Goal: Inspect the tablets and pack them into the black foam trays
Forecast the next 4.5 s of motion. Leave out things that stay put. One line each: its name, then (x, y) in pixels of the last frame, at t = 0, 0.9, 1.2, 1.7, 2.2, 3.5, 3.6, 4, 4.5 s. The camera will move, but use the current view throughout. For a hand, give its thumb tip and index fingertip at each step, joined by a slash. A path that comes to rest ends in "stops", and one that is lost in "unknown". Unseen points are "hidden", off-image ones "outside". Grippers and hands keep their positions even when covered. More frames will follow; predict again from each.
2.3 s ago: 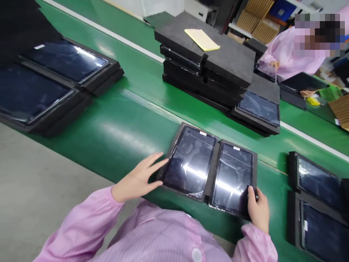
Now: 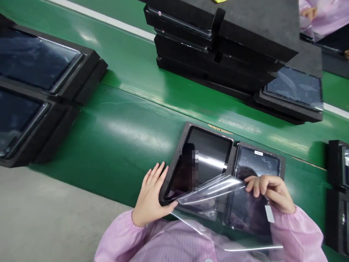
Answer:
clear plastic film with white label: (224, 215) (221, 212) (220, 212) (218, 213) (216, 213) (192, 168) (194, 165) (198, 171) (198, 171)
left hand: (173, 197)/(168, 166) (171, 192)/(167, 166) (162, 183)/(170, 159) (191, 130)/(192, 127) (189, 117)/(191, 125) (184, 163)/(185, 130) (182, 162)/(184, 130) (208, 202)/(222, 188) (240, 224)/(234, 220)
right hand: (259, 188)/(264, 198) (253, 188)/(260, 198) (253, 188)/(260, 197) (251, 187)/(257, 196) (252, 187)/(254, 193) (237, 139)/(236, 132) (252, 151)/(250, 144) (288, 207)/(280, 198) (306, 227)/(296, 220)

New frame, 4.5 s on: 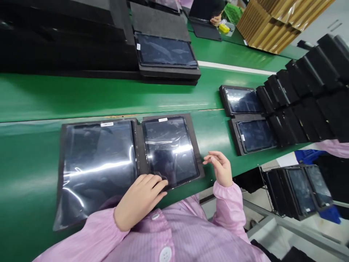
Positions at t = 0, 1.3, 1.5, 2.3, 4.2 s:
black tablet: (100, 169) (100, 169) (100, 169) (100, 169) (112, 178)
black tablet: (171, 151) (171, 151) (171, 151) (171, 151) (111, 171)
clear plastic film with white label: (171, 151) (169, 154) (165, 153) (122, 220) (113, 167)
left hand: (164, 188)/(164, 188) (151, 184)/(154, 168) (151, 182)/(147, 160) (155, 179)/(142, 156) unknown
right hand: (209, 156)/(207, 155) (189, 161)/(183, 154) (185, 163)/(177, 152) (159, 238)/(156, 245) (132, 166)/(138, 153)

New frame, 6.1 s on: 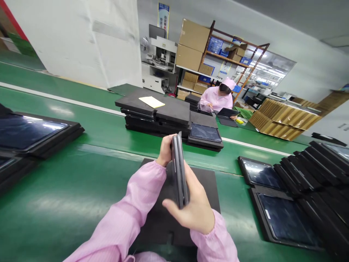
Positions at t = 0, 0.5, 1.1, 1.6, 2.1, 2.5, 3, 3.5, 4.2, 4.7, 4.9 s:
black tablet: (183, 171) (186, 171) (193, 164) (198, 161) (191, 167) (191, 170) (195, 171) (204, 171) (205, 168) stops
black tablet: (177, 172) (181, 171) (186, 165) (184, 167) (185, 170) (185, 170) (188, 170) (195, 171) (196, 167) stops
clear plastic film with white label: (175, 172) (179, 172) (182, 166) (182, 169) (183, 173) (182, 173) (185, 173) (192, 173) (194, 168) stops
right hand: (163, 201)/(179, 158) (181, 201)/(185, 160) (187, 190)/(190, 156) (193, 187)/(196, 153) (187, 201)/(187, 155) (189, 209)/(188, 161) (199, 202)/(192, 162) (205, 190)/(200, 163) (206, 174)/(199, 159) (205, 169)/(200, 156) (207, 169)/(201, 156)

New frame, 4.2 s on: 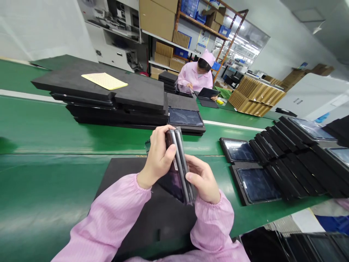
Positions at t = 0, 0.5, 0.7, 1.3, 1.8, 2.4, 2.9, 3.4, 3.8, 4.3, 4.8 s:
black tablet: (184, 165) (186, 161) (186, 161) (187, 161) (187, 161) (190, 167) (191, 173) (194, 177) (186, 173) (154, 162) (146, 159)
black tablet: (173, 167) (175, 163) (176, 163) (176, 163) (176, 163) (175, 168) (176, 174) (178, 179) (180, 175) (147, 165) (139, 162)
clear plastic film with white label: (171, 170) (174, 166) (174, 166) (174, 166) (174, 166) (174, 171) (175, 175) (176, 180) (179, 176) (143, 167) (135, 165)
left hand: (174, 144)/(175, 131) (173, 141)/(176, 127) (173, 141)/(176, 127) (176, 141)/(178, 127) (176, 142)/(178, 128) (177, 145)/(182, 133) (178, 151)/(186, 139) (180, 157)/(191, 144) (167, 140)/(167, 126) (113, 108)/(132, 125) (108, 110)/(131, 124)
right hand: (185, 175)/(176, 155) (185, 167)/(178, 152) (187, 166)/(179, 151) (188, 167)/(181, 151) (188, 169)/(179, 151) (186, 179)/(183, 158) (185, 188)/(187, 167) (185, 183)/(193, 178) (192, 169)/(193, 171) (162, 202)/(151, 181) (158, 215)/(146, 185)

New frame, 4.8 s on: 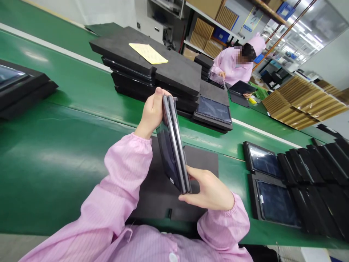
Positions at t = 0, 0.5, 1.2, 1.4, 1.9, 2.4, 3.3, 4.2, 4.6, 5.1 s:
black tablet: (179, 144) (182, 144) (183, 142) (183, 142) (181, 146) (185, 153) (193, 158) (200, 175) (201, 178) (204, 184)
black tablet: (171, 146) (173, 145) (174, 144) (174, 144) (173, 149) (176, 154) (181, 159) (190, 174) (193, 176) (195, 182)
clear plastic film with white label: (167, 147) (170, 146) (171, 146) (171, 146) (170, 151) (172, 156) (178, 160) (186, 173) (189, 175) (192, 181)
left hand: (158, 85)/(170, 105) (166, 84)/(175, 102) (167, 86)/(173, 101) (167, 85)/(175, 102) (168, 85)/(177, 102) (177, 86)/(185, 108) unknown
right hand: (179, 200)/(171, 169) (189, 174)/(180, 181) (190, 172)/(181, 179) (188, 180)/(178, 177) (183, 201)/(174, 173) (185, 192)/(175, 174) (192, 183)/(192, 185) (207, 153)/(199, 134) (206, 154)/(204, 136) (210, 157)/(207, 143)

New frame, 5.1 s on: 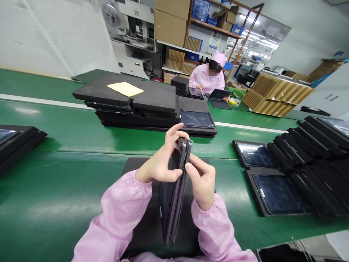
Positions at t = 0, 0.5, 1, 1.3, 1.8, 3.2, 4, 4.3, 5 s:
black tablet: (179, 189) (185, 192) (186, 189) (184, 178) (176, 158) (184, 179) (200, 173) (200, 175) (197, 187)
black tablet: (171, 189) (175, 192) (175, 188) (176, 179) (169, 162) (174, 181) (187, 175) (188, 177) (185, 187)
clear plastic film with white label: (168, 189) (171, 192) (172, 188) (175, 179) (166, 164) (171, 182) (184, 177) (184, 179) (180, 188)
left hand: (185, 172)/(186, 125) (195, 167)/(198, 146) (189, 155)/(195, 134) (174, 144)/(183, 125) (154, 123)/(161, 141) (164, 133)/(173, 150) (180, 135)/(175, 149) (181, 137)/(175, 150) (180, 145)/(178, 158)
right hand: (184, 164)/(179, 151) (191, 161)/(184, 160) (185, 166)/(182, 155) (181, 166)/(179, 161) (167, 193)/(166, 155) unknown

